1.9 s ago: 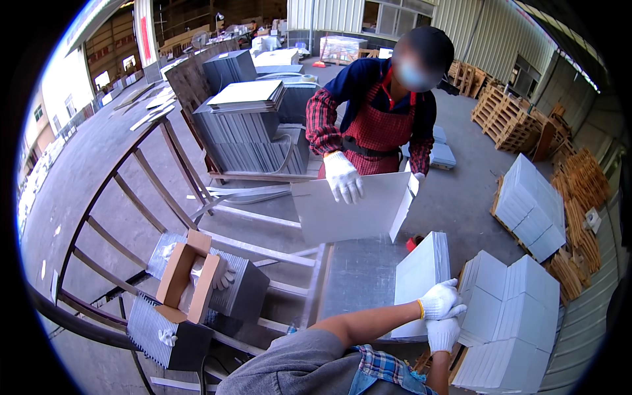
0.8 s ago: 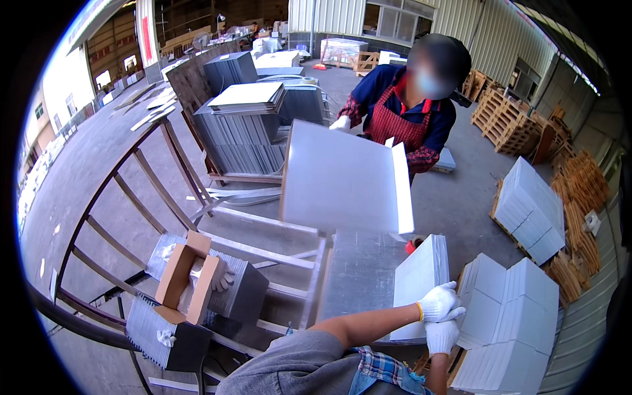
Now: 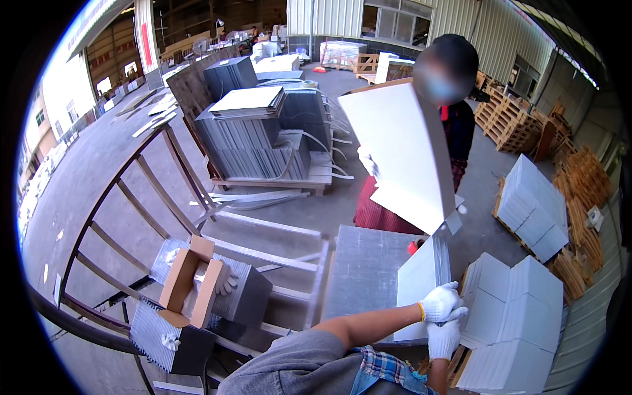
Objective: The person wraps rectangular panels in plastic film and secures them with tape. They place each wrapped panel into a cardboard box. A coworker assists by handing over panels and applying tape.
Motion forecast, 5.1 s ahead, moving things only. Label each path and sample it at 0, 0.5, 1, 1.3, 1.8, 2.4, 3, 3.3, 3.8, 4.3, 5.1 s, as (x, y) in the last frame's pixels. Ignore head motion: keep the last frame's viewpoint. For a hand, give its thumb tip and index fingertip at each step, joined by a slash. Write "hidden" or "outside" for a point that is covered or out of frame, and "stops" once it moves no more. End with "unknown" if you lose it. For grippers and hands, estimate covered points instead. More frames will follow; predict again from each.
white cardboard box: (403, 153) (403, 153) (403, 153) (463, 218) (466, 260) (451, 271) (418, 292) (415, 297) (419, 298) stops
stack of grey rectangular panels: (425, 280) (437, 291) (439, 311) (441, 318) hidden hidden (458, 288) (458, 290) (460, 286) hidden hidden
left hand: (464, 311)/(453, 311) (466, 311)/(455, 311) (471, 301)/(484, 291) (514, 183)/(510, 148) (533, 224)/(542, 196) (496, 259)/(517, 238) (440, 306)/(446, 296) (438, 308)/(446, 297) (436, 307)/(447, 296) (441, 309)/(456, 300) (450, 305)/(462, 288)
right hand: (432, 319)/(456, 311) (419, 324)/(453, 323) (417, 324)/(439, 324) (419, 324)/(445, 325) (411, 329)/(431, 326) (414, 333)/(428, 331) (417, 352)/(423, 349) (447, 335)/(456, 330) (444, 334)/(458, 320) (441, 332)/(453, 323) (426, 328)/(454, 321)

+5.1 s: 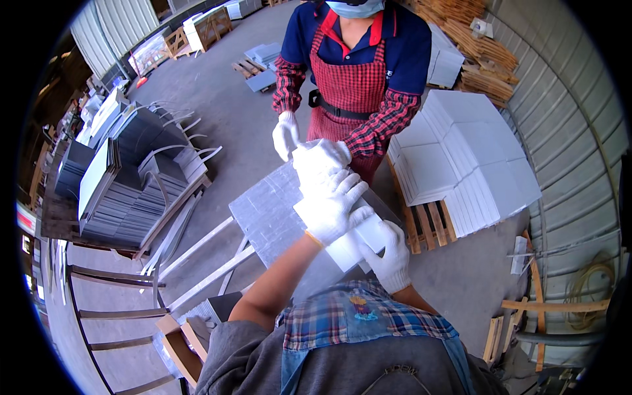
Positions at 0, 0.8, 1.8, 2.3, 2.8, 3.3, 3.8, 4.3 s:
left hand: (365, 210)/(363, 185) (338, 182)/(321, 164) (322, 157)/(309, 148) (319, 155)/(308, 148) (309, 152)/(305, 148) (304, 152)/(302, 148) (300, 147)/(305, 147) (292, 148)/(299, 150)
right hand: (361, 247)/(383, 222) (363, 247)/(393, 219) (358, 249)/(384, 230) (356, 251)/(381, 231) (357, 260)/(376, 243) (355, 264)/(379, 241) (353, 252)/(395, 224) (354, 243)/(386, 224)

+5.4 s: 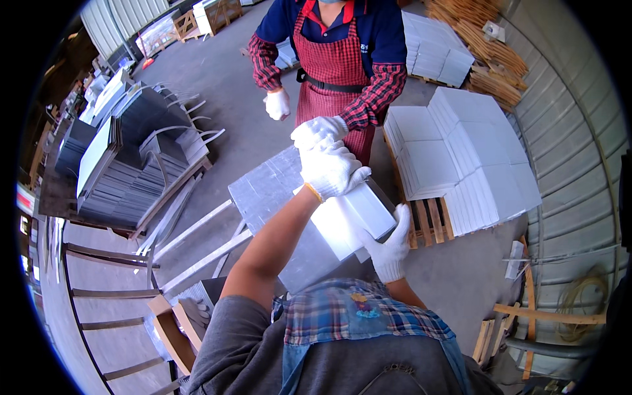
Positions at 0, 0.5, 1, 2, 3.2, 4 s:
white cardboard box: (348, 196) (338, 190) (346, 187) (335, 187) (335, 162) (338, 170)
left hand: (363, 173)/(355, 169) (304, 175)/(312, 178) (353, 237)/(372, 233) (320, 237)/(318, 237) (356, 211)/(344, 211) (358, 217)/(342, 210)
right hand: (360, 231)/(399, 206) (360, 229)/(382, 199) (371, 229)/(388, 198) (399, 196)/(390, 197) (367, 183)/(356, 182) (360, 209)/(345, 189)

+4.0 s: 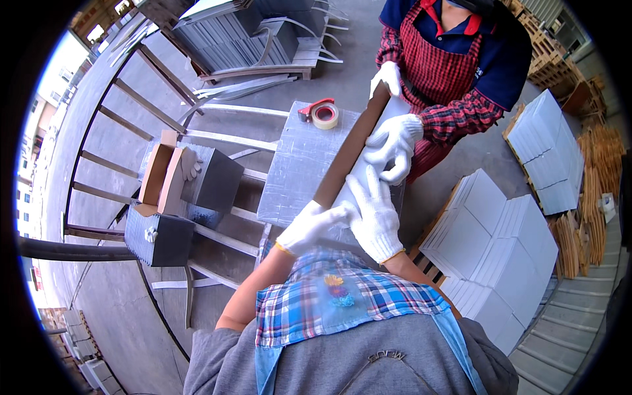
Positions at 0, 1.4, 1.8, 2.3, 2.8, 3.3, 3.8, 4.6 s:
white cardboard box: (363, 158) (366, 141) (360, 151) (360, 157) (366, 162) (369, 162) stops
left hand: (341, 210)/(339, 193) (357, 204)/(339, 153) (362, 159)/(364, 150) (373, 160)/(375, 154) (381, 166)/(373, 148) (385, 155)/(388, 140) (392, 140)/(395, 132) (387, 126)/(385, 123)
right hand: (347, 205)/(351, 178) (357, 163)/(367, 150) (357, 170)/(368, 153) (361, 181)/(376, 169) (322, 212)/(372, 209) (326, 206)/(363, 213) (326, 207)/(359, 217) (325, 209)/(350, 213)

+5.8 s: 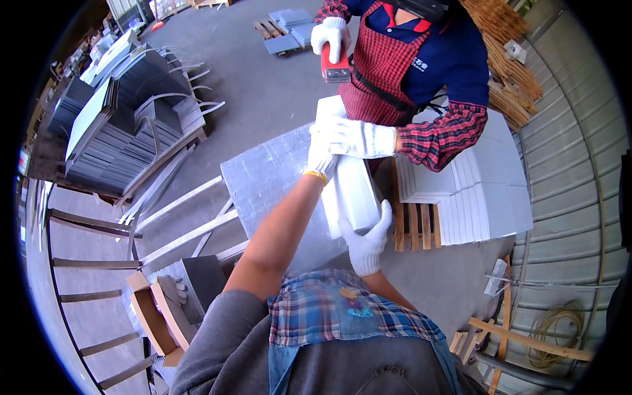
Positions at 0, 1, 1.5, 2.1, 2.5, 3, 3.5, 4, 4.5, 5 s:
white cardboard box: (348, 170) (346, 175) (341, 163) (339, 166) (343, 168) (377, 177) (371, 188) (369, 189) (403, 137) (413, 120)
left hand: (335, 134)/(335, 125) (372, 174)/(368, 173) (369, 175)/(366, 172) (314, 201)/(312, 205) (315, 209)/(322, 218) (343, 206)/(332, 220) (339, 212)/(334, 220) (341, 212)/(338, 218) (377, 152)/(375, 162) (397, 126)/(390, 136)
right hand: (340, 220)/(385, 201) (340, 222)/(380, 203) (337, 219)/(374, 185) (342, 217)/(375, 183) (362, 214)/(391, 183) (419, 186)/(412, 195) (407, 195)/(397, 209) (404, 195)/(392, 207) (431, 137)/(420, 147) (441, 130)/(432, 123)

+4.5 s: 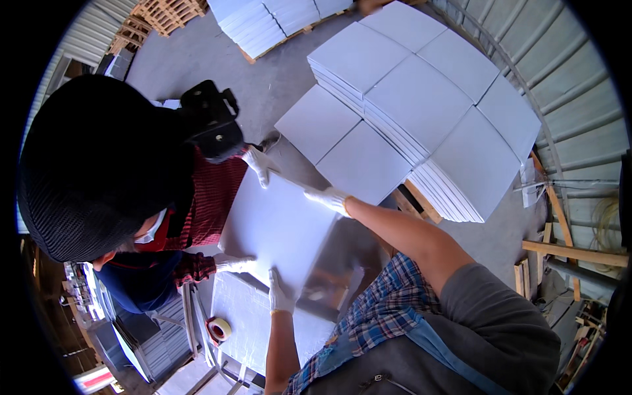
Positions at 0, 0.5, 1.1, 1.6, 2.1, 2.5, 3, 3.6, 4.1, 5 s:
white cardboard box: (276, 229) (291, 148) (303, 136) (296, 141) (300, 141) (303, 130) (303, 130) (303, 130) (303, 130) hidden
left hand: (269, 271)/(282, 264) (279, 182)/(288, 187) (287, 167)/(296, 170) (272, 158)/(282, 162) (278, 150)/(285, 155) (311, 189)/(304, 198) (388, 240)/(388, 250) (366, 326)/(366, 326) (403, 367)/(411, 360) outside
right hand: (305, 194)/(311, 200) (332, 118)/(315, 124) (335, 129)/(339, 126) (369, 76)/(370, 63) (369, 74)/(370, 60) (361, 76)/(361, 65) (386, 135)/(384, 118) (387, 207)/(391, 201) (357, 300)/(354, 291) outside

